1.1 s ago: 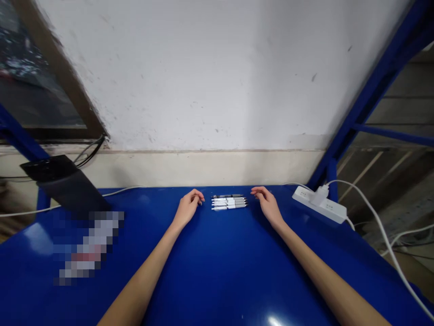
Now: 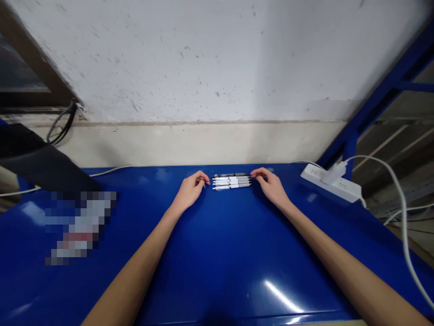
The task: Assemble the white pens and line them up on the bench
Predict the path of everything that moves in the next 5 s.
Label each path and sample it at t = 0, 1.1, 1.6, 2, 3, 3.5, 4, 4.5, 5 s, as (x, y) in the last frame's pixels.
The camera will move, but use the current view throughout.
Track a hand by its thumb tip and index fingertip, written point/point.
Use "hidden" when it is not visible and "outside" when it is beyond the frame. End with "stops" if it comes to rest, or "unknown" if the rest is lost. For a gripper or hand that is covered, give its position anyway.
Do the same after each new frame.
white pen with grey grip: (231, 187) (231, 187) (231, 187) (232, 190) (236, 187) (240, 187) (239, 186) stops
left hand: (203, 181)/(209, 182) (210, 179)/(217, 181) (226, 189)/(230, 188) (227, 193)/(230, 191) (231, 191)/(235, 187) (233, 190)/(234, 187) (225, 186)/(229, 194) (230, 185)/(236, 183) (229, 185)/(235, 187)
right hand: (257, 176)/(251, 175) (258, 174)/(252, 179) (255, 176)/(248, 177) (248, 184)/(244, 186) (247, 185)/(243, 190) (249, 184)/(249, 194) (250, 186)/(248, 195) (246, 185)/(242, 186) (245, 185)/(243, 186)

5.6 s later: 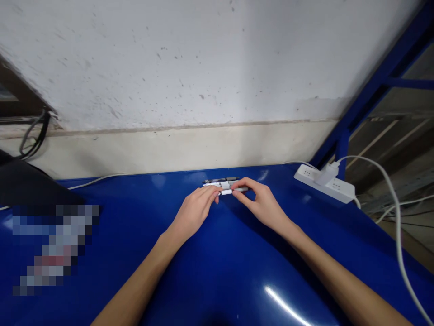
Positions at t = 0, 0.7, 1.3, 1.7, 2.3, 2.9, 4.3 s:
white pen with grey grip: (227, 192) (227, 192) (221, 188) (218, 187) (219, 187) (213, 183) (224, 193)
thin pen ink refill: hidden hidden (236, 182) (234, 182) (233, 182) (238, 177) (234, 172)
grey pen grip section: hidden hidden (252, 175) (258, 173) (245, 187) (258, 181) (261, 175)
left hand: (217, 193)/(223, 196) (216, 192)/(223, 195) (216, 188)/(222, 189) (214, 187)/(220, 186) (215, 188)/(221, 187) (211, 185)/(215, 181) (221, 197)/(227, 193)
right hand: (235, 191)/(232, 191) (236, 190)/(233, 189) (245, 177)/(247, 173) (253, 172)/(254, 168) (245, 179)/(243, 188) (257, 169)/(256, 181) (254, 172)/(250, 171)

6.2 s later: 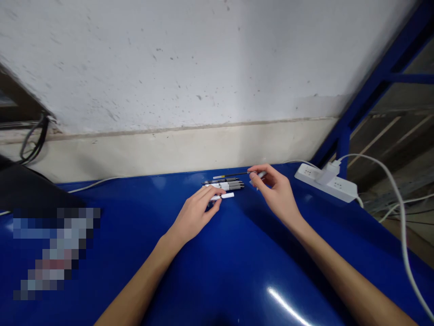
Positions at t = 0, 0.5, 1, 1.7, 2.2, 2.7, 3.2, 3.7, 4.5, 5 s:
white pen with grey grip: (224, 196) (225, 196) (225, 198) (226, 198) (226, 199) (225, 199) (212, 184) (212, 184) (214, 188) (216, 188)
grey pen grip section: (258, 177) (259, 177) (258, 179) (258, 182) (261, 186) (262, 187) (258, 184) (257, 183) (250, 183) (253, 177)
left hand: (220, 199)/(227, 196) (221, 200)/(227, 197) (222, 201)/(228, 198) (222, 201)/(229, 199) (222, 202)/(229, 200) (221, 202)/(228, 199) (207, 184)/(213, 185) (207, 184)/(214, 187) (213, 189)/(219, 186) (214, 189)/(219, 187)
right hand: (251, 173)/(248, 172) (252, 173)/(249, 173) (252, 171)/(250, 174) (255, 168)/(254, 178) (258, 167)/(256, 185) (257, 167)/(256, 187) (253, 171)/(251, 178) (250, 174)/(249, 180) (250, 175)/(245, 178) (248, 176)/(247, 175)

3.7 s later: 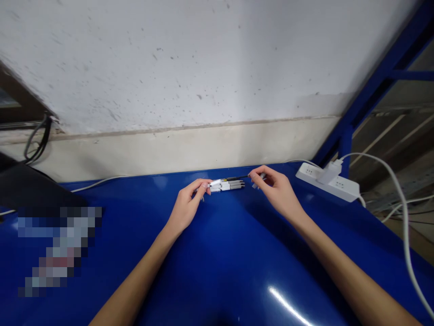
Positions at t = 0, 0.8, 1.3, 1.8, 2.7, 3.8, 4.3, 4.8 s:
white pen with grey grip: (213, 184) (215, 187) (216, 187) (226, 190) stops
grey pen grip section: (258, 182) (250, 182) (253, 176) (244, 184) hidden hidden hidden hidden
left hand: (208, 184)/(214, 186) (214, 189)/(220, 186) (214, 188)/(220, 187) (219, 192)/(224, 188) (220, 195)/(225, 191) stops
right hand: (251, 173)/(249, 179) (251, 175)/(245, 177) (249, 175)/(248, 174) (238, 185)/(239, 184) (235, 191)/(235, 188) (234, 192)/(235, 189) (236, 187)/(234, 193) (240, 183)/(237, 185)

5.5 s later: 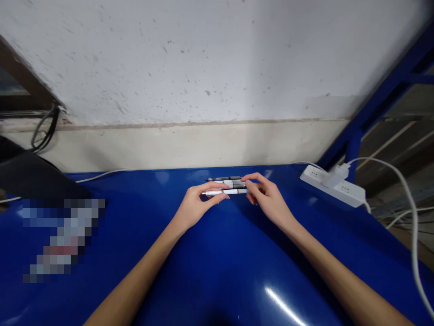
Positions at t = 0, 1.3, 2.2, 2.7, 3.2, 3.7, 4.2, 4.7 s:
white pen with grey grip: (229, 191) (230, 201) (263, 187) (265, 185) (266, 184) (266, 185) (265, 184) (233, 200)
left hand: (226, 195)/(228, 188) (232, 196)/(237, 208) (221, 198)/(225, 206) (221, 200)/(224, 206) (222, 200)/(224, 207) (221, 201)/(224, 207) (222, 200)/(226, 204) (233, 204)/(235, 196)
right hand: (245, 181)/(242, 184) (243, 181)/(238, 187) (283, 162)/(283, 166) (285, 163)/(284, 166) (284, 161)/(283, 164) (283, 160)/(281, 165) (273, 164)/(273, 170) (234, 200)/(233, 196)

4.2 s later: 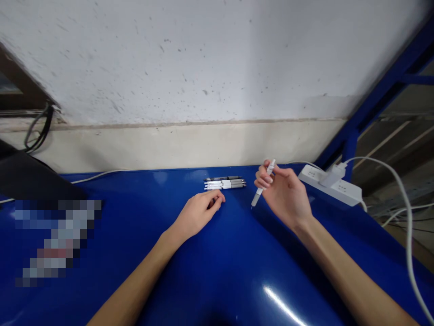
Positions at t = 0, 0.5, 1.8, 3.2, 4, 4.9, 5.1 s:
white pen with grey grip: (263, 184) (231, 200) (228, 229) (230, 232) stops
left hand: (221, 200)/(224, 204) (231, 203)/(233, 196) (213, 239)/(213, 231) (203, 194)/(205, 191) (222, 197)/(225, 196) (217, 193)/(218, 204) (217, 193)/(220, 202)
right hand: (272, 164)/(271, 169) (233, 200)/(231, 196) (239, 234)/(243, 229) (246, 191)/(243, 190) (240, 189)/(239, 201) (236, 196)/(235, 200) (236, 196)/(235, 195)

